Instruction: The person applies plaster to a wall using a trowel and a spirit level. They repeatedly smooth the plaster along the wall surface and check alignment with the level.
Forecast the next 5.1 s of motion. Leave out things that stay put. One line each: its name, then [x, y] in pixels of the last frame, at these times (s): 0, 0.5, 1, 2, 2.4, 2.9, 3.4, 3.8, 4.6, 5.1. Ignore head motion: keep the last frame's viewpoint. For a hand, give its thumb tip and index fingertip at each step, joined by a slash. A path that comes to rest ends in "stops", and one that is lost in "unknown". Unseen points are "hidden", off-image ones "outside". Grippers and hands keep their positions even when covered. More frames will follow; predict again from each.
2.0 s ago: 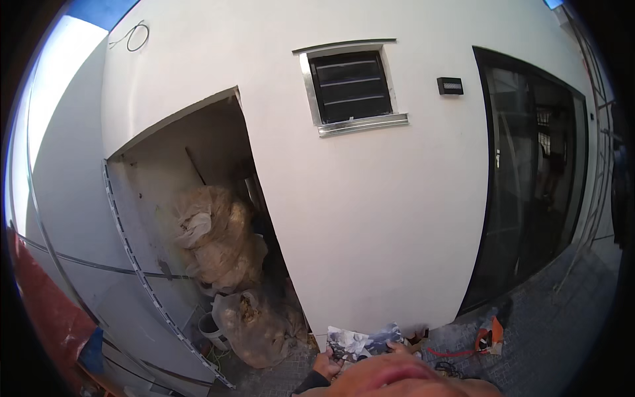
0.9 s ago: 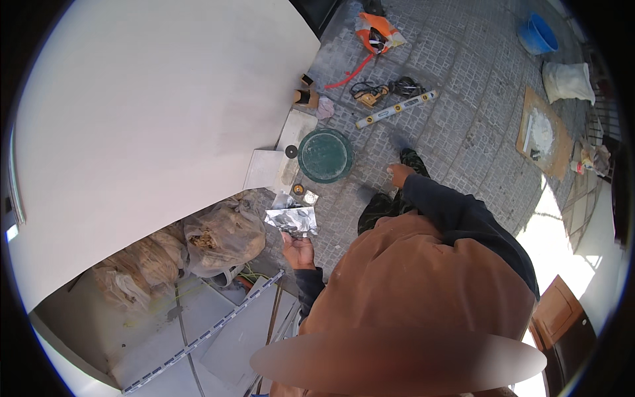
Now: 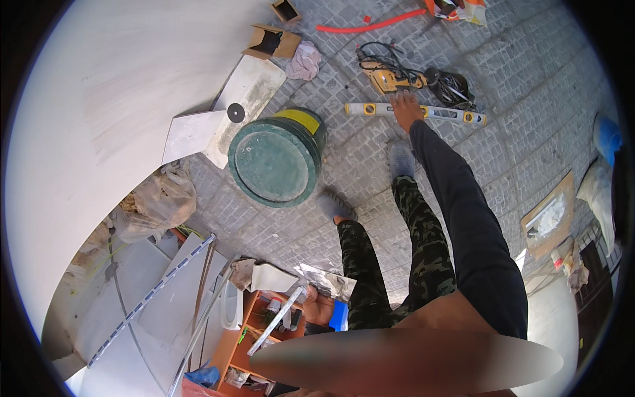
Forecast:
metal putty scraper with white plaster: [327, 284] [340, 281] [319, 233] [451, 257] [510, 259] [534, 236] [523, 209] [529, 213] hidden hidden
dark metal putty scraper: hidden hidden [323, 209] [467, 254] [513, 263] hidden hidden hidden hidden hidden
yellow corded electric drill: [389, 77] [400, 81] [408, 132] [438, 333] [436, 362] [456, 330] [470, 323] [480, 323] hidden hidden
left hand: [308, 288]/[312, 274] [321, 284]/[326, 272] [296, 240]/[298, 235] [444, 248]/[446, 245] [516, 249]/[513, 246] [538, 230]/[536, 224] [529, 202]/[528, 198] [530, 208]/[533, 198] unknown
right hand: [396, 107]/[393, 95] [417, 88]/[415, 82] [438, 151]/[439, 132] [419, 330]/[413, 327] [441, 339]/[435, 336] [445, 339]/[440, 338] [475, 339]/[468, 335] [480, 343]/[474, 341] unknown

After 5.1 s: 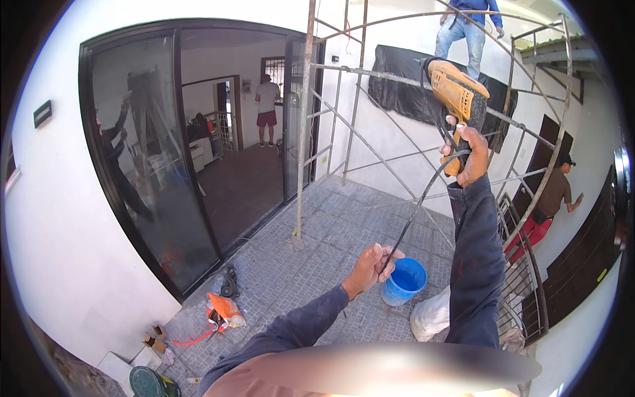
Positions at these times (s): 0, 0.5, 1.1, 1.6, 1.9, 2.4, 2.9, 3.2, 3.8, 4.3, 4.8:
yellow corded electric drill: [457, 96] [375, 92] [332, 91] [350, 68] [357, 58] [367, 46] [372, 35] [365, 16] hidden hidden hidden
thin red electrical cable: hidden hidden hidden [305, 137] [307, 137] [311, 81] [320, 66] [322, 64] [311, 58] stops
left hand: [380, 249]/[401, 257] [359, 107]/[364, 115] [337, 74]/[338, 78] [307, 136]/[302, 135] [314, 155]/[308, 152] [308, 141]/[310, 144] [308, 132]/[311, 135] [308, 122]/[311, 125] [311, 143]/[313, 146] [300, 191]/[302, 195] [255, 267]/[257, 272]
right hand: [462, 128]/[450, 121] [401, 103]/[379, 104] [341, 86]/[337, 87] unknown

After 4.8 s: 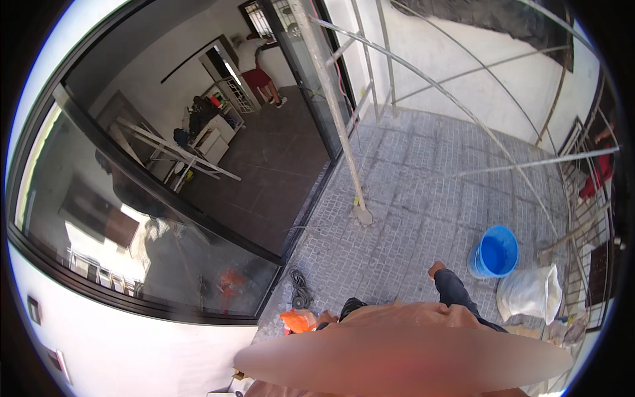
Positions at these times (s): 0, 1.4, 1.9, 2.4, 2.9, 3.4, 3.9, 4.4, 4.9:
metal putty scraper with white plaster: hidden [454, 381] [454, 381] [454, 381] [454, 381] [452, 379] [449, 393] outside outside
dark metal putty scraper: hidden hidden hidden hidden hidden hidden [451, 389] outside outside
right hand: [429, 267]/[433, 265] outside outside outside outside outside outside outside outside

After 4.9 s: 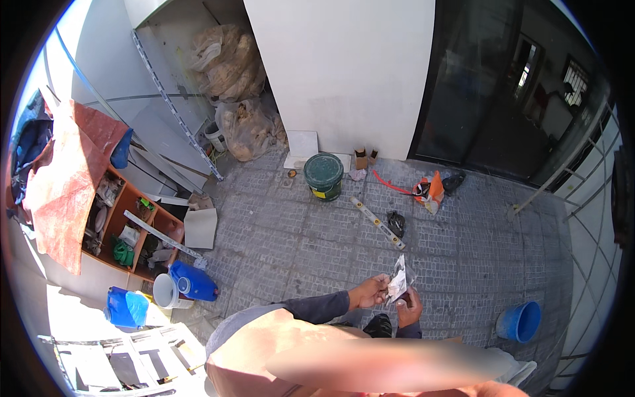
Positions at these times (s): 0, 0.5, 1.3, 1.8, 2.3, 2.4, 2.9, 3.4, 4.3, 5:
metal putty scraper with white plaster: [398, 281] [360, 218] [272, 207] [210, 189] [247, 200] [263, 195] [357, 206] [361, 235] [356, 227] [363, 97]
dark metal putty scraper: [393, 283] [377, 208] [301, 163] [302, 167] [304, 174] [305, 175] [344, 230] [350, 238] [346, 235] [363, 116]
silver and yellow spirit level: [377, 222] [377, 222] [377, 222] [377, 222] [377, 222] [377, 222] [377, 222] [377, 222] [380, 189] [276, 23]
left hand: [388, 282]/[389, 283] [346, 223]/[347, 225] [270, 205]/[276, 203] [205, 183]/[209, 184] [240, 206]/[242, 206] [255, 206]/[258, 204] [343, 220]/[348, 218] [366, 220]/[372, 214] [363, 191]/[369, 184] [279, 24]/[276, 22]
right hand: [398, 303]/[404, 289] [375, 224]/[376, 223] [310, 164]/[317, 162] unknown

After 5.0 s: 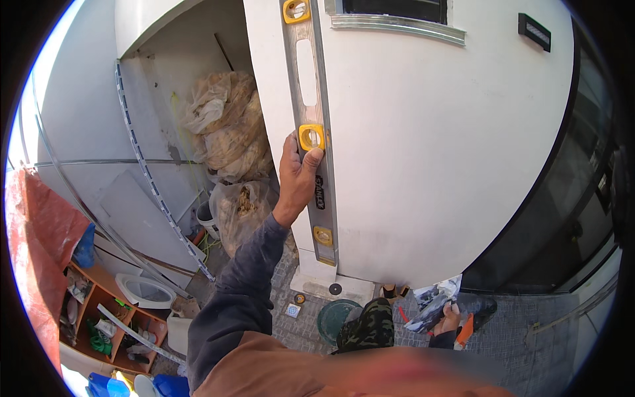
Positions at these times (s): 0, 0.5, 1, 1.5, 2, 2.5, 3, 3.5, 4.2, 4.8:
metal putty scraper with white plaster: [437, 295] [403, 206] [347, 108] [323, 138] [318, 125] [320, 124] [322, 117] [319, 107] [329, 99] [326, 100]
dark metal putty scraper: [427, 317] [407, 231] [355, 126] [336, 144] [328, 132] [328, 133] [330, 128] [329, 116] [341, 107] [339, 107]
silver and yellow spirit level: [312, 137] outside outside [311, 37] [328, 22] [328, 17] [328, 14] [326, 9] stops
left hand: [323, 148]/[311, 131] outside outside [307, 19]/[307, 18] [318, 1]/outside outside outside outside outside outside
right hand: [446, 305]/[447, 298] [418, 211]/[415, 208] [367, 108]/[361, 100] [338, 133]/[336, 128] [336, 121]/[335, 120] [336, 120]/[334, 115] [335, 115]/[336, 112] [335, 105]/[336, 101] [343, 95]/[344, 92] [339, 97]/[343, 97]

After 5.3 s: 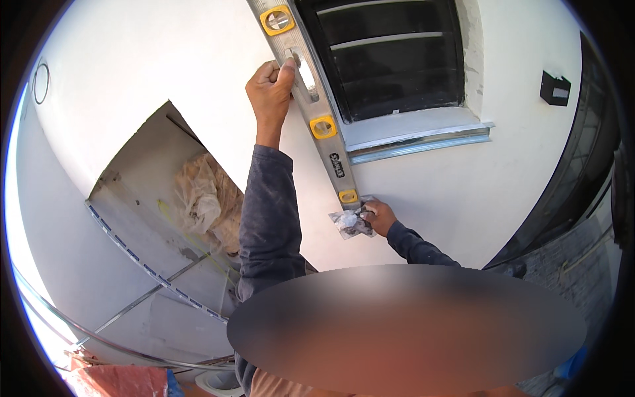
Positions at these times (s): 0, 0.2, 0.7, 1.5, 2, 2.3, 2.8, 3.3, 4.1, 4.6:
silver and yellow spirit level: [317, 113] [320, 119] [327, 122] [331, 117] [328, 114] [326, 115] [327, 116] [321, 116] [317, 118] [324, 116]
left hand: [290, 62]/[289, 78] [290, 61]/[290, 74] [294, 54]/[297, 66] [298, 62]/[296, 69] [296, 62]/[296, 72] [295, 62]/[296, 73] [296, 63]/[296, 70] [292, 63]/[293, 72] [289, 64]/[290, 78] [293, 63]/[295, 70]

